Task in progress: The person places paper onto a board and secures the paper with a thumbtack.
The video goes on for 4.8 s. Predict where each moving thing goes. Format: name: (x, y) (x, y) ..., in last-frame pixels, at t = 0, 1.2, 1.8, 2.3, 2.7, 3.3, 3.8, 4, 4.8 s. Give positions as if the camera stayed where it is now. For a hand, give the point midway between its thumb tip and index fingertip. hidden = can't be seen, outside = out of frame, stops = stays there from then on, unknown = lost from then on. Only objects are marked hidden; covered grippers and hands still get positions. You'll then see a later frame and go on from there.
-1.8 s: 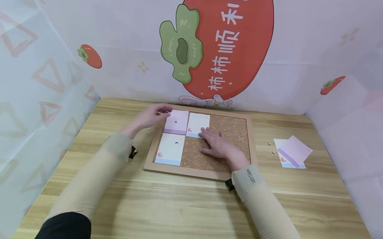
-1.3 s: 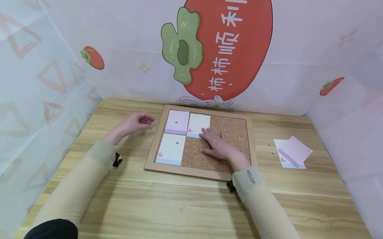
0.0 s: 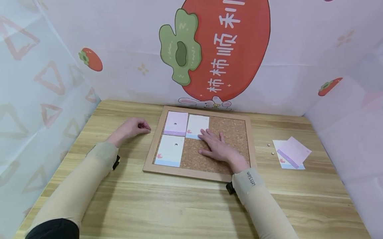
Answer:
metal thumbtack: (149, 129) (152, 129) (153, 127) (153, 130) (156, 128) (166, 123) (180, 125) (183, 125) (195, 123)
left hand: (146, 131) (149, 130) (149, 129) (148, 131) (150, 128) (162, 125) (176, 127) (180, 126) (192, 123)

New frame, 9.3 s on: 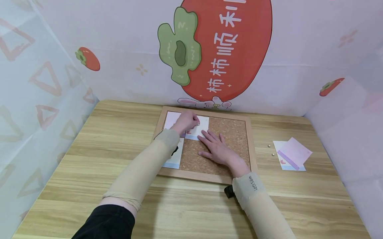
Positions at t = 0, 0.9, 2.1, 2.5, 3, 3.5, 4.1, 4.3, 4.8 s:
left hand: (196, 124) (196, 124) (196, 123) (192, 122) (180, 131) (167, 138) (164, 150) (164, 150) unknown

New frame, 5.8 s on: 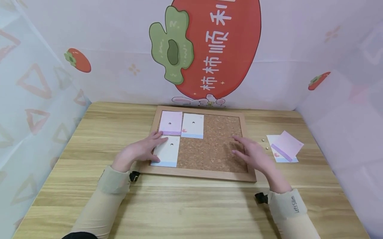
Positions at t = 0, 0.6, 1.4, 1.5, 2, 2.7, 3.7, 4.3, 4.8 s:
pink note paper with purple stripe: (287, 146) (287, 146) (286, 145) (286, 145) (279, 148) (282, 139) (258, 136) (227, 142) (202, 150)
right hand: (231, 144) (274, 141) (293, 142) (294, 142) (293, 141) (297, 138) (270, 128) (235, 130) (208, 136)

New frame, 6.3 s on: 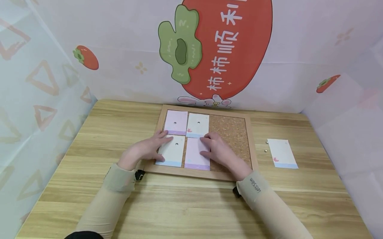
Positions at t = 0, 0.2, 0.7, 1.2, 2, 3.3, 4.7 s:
right hand: (197, 146) (196, 151) (196, 153) (196, 152) (196, 152) (197, 152) (254, 147)

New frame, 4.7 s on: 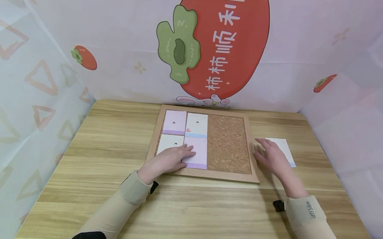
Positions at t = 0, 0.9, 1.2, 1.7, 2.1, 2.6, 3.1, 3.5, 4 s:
metal thumbtack: hidden (264, 150) (263, 150) (263, 149) (261, 146) (254, 142) (250, 140) (247, 139) (237, 146)
right hand: (253, 146) (263, 149) (262, 150) (262, 149) (261, 145) (253, 141) (249, 139) (247, 139) (235, 146)

